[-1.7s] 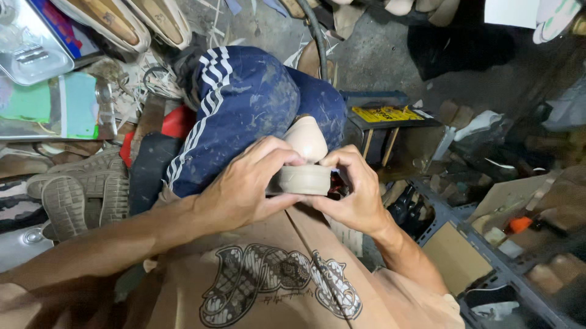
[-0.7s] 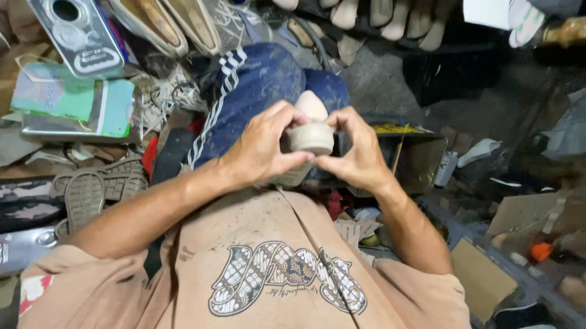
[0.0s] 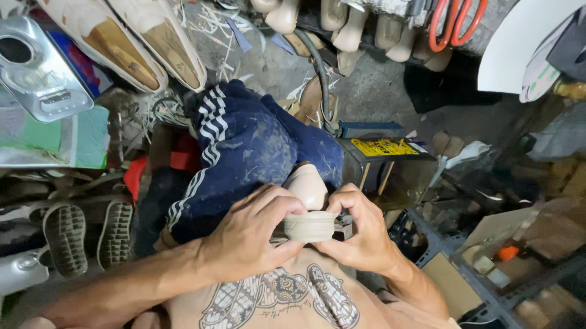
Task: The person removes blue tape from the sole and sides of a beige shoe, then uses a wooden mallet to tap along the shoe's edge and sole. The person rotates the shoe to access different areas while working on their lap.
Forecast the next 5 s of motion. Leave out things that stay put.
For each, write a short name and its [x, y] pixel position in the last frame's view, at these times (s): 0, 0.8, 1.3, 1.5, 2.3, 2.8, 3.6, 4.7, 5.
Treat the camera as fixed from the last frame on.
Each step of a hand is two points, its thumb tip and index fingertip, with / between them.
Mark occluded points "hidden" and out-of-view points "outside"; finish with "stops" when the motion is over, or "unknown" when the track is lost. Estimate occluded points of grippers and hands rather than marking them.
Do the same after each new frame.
beige slip-on shoe on a wooden last: [308, 203] [302, 191] [300, 190] [295, 220] [272, 213] [278, 213] [275, 210] [290, 204] [291, 204]
strip of blue tape: hidden hidden hidden hidden [265, 224] [243, 228] [282, 229] [289, 223] [293, 222]
left hand: [297, 239]/[299, 216] [299, 217]/[294, 192] [301, 223]/[298, 161] [303, 269]/[305, 204] [222, 251]/[220, 227] [257, 242]/[248, 216] [259, 258]/[250, 210] [275, 241]/[261, 199] [276, 222]/[263, 201]
right hand: [314, 236]/[332, 211] [312, 224]/[329, 194] [306, 227]/[324, 155] [304, 252]/[324, 193] [311, 208]/[324, 181] [293, 239]/[321, 212] [290, 218]/[295, 229] [297, 215]/[301, 219] [305, 217]/[304, 226]

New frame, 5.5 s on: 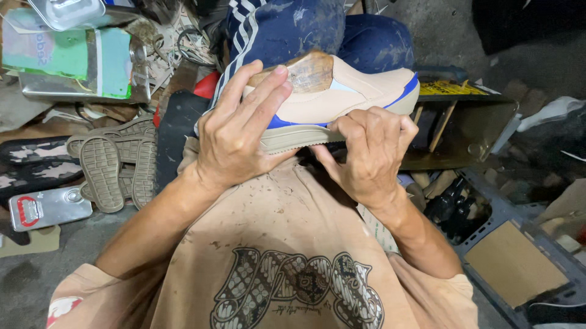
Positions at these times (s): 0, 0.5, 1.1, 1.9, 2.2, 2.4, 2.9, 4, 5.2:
beige slip-on shoe on a wooden last: [328, 102] [321, 102] [323, 106] [329, 108] [329, 107] [332, 109] [325, 104] [336, 146] [320, 114]
strip of blue tape: [324, 125] [281, 123] [322, 134] [331, 132] [289, 133] [368, 119] [365, 118] [304, 188] [343, 91]
left hand: [306, 135]/[286, 85] [290, 145]/[262, 70] [289, 157]/[292, 87] [294, 130]/[294, 91] [299, 147]/[291, 95] [288, 145]/[290, 94] [279, 133]/[270, 81] [320, 197]/[295, 141] [310, 140]/[317, 117]
right hand: [313, 140]/[340, 125] [334, 132]/[341, 118] [321, 135]/[336, 148] [331, 134]/[340, 141] [329, 129]/[341, 133] [328, 129]/[428, 84] [392, 143]/[461, 99] [307, 190]/[304, 176] [335, 135]/[347, 112]

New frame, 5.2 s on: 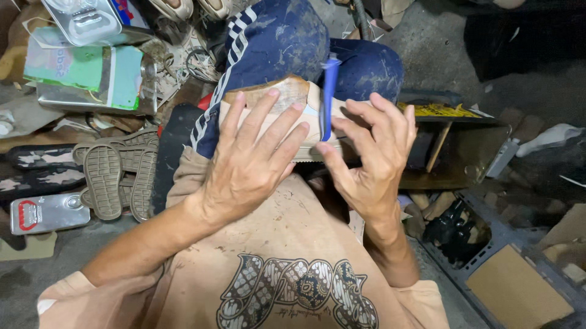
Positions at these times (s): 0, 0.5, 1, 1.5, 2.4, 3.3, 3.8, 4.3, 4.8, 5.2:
beige slip-on shoe on a wooden last: [307, 123] [300, 124] [304, 124] [299, 123] [292, 127] [319, 145] [293, 128] [297, 125] [303, 132] [306, 133]
strip of blue tape: [328, 102] [500, 133] [384, 80] [555, 64] hidden hidden hidden hidden hidden hidden
left hand: [298, 148]/[304, 126] [278, 148]/[299, 137] [287, 150]/[296, 133] [279, 150]/[290, 137] [250, 161]/[224, 100] [281, 178]/[277, 137] [251, 156]/[240, 97] [253, 154]/[242, 98] [260, 158]/[248, 102] [260, 158]/[250, 106]
right hand: [320, 143]/[332, 122] [534, 133]/[514, 127] [391, 128]/[385, 101] [541, 84]/[524, 84] [487, 53]/outside [315, 190]/[331, 166] [356, 153]/[387, 126] [351, 157]/[355, 135] [355, 156]/[365, 144] [358, 153]/[370, 150]

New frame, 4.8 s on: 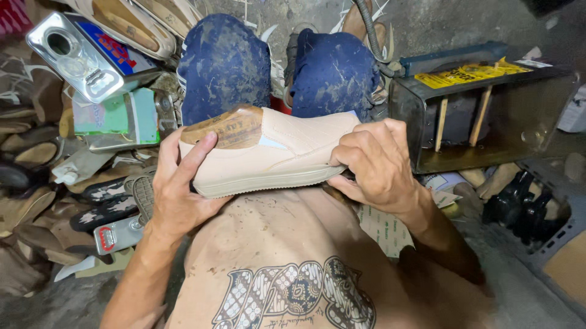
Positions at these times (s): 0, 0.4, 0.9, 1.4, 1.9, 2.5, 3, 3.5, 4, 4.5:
beige slip-on shoe on a wooden last: [270, 154] [272, 156] [270, 156] [265, 155] [262, 155] [289, 199] [265, 205] [219, 202] [211, 186] [216, 154]
strip of blue tape: hidden hidden hidden hidden hidden [334, 232] [302, 245] [229, 243] [224, 204] [215, 168]
left hand: [240, 183]/[211, 137] [241, 182]/[212, 141] [241, 180]/[212, 148] [231, 182]/[196, 140] [225, 178]/[191, 140] [299, 248]/[230, 194] [274, 252]/[204, 211] [229, 266]/[204, 213] [215, 239]/[168, 204] [200, 211]/[154, 180]
right hand: [326, 170]/[337, 155] [326, 168]/[339, 163] [329, 166]/[339, 157] [328, 183]/[374, 102] [317, 159]/[337, 113] [297, 238]/[374, 185] [278, 246]/[308, 203] [237, 272]/[226, 217] [308, 175]/[308, 152] [286, 135]/[283, 112]

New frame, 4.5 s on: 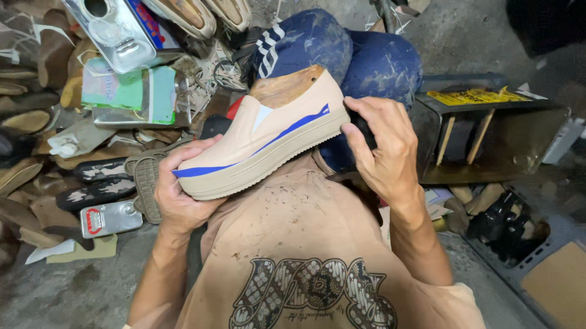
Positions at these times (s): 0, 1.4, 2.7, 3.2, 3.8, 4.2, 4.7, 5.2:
beige slip-on shoe on a wooden last: [264, 135] [286, 141] [269, 117] [279, 134] [284, 141] [296, 142] [301, 156] [299, 151]
strip of blue tape: [261, 149] [291, 159] [255, 119] [295, 142] [308, 154] [324, 136] [406, 187] [267, 143]
left hand: [241, 190]/[199, 153] [259, 192]/[248, 149] [230, 165]/[208, 116] [254, 180]/[239, 139] [258, 189]/[251, 156] [279, 191]/[277, 154] [295, 198]/[292, 162] [303, 201]/[279, 160]
right hand: [345, 122]/[345, 100] [350, 134]/[363, 150] [337, 143]/[355, 106] [303, 146]/[315, 135] [321, 150]/[319, 144] [314, 152]/[331, 140] [405, 206]/[380, 202] [301, 202]/[301, 153]

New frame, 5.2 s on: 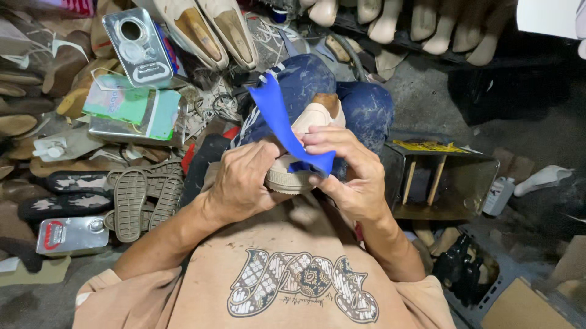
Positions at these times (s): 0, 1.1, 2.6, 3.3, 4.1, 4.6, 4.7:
beige slip-on shoe on a wooden last: [307, 144] [283, 138] [305, 147] [304, 151] [284, 148] [287, 138] [287, 136]
left hand: [304, 188]/[286, 156] [273, 186]/[257, 144] [302, 190]/[290, 158] [292, 210]/[286, 162] [245, 179]/[245, 154] [235, 164]/[241, 142] [233, 160]/[240, 140]
right hand: [308, 179]/[309, 145] [359, 41]/outside [283, 194]/[302, 183] [276, 212]/[323, 142] [285, 176]/[309, 139] [314, 155]/[348, 108] [313, 154]/[338, 108]

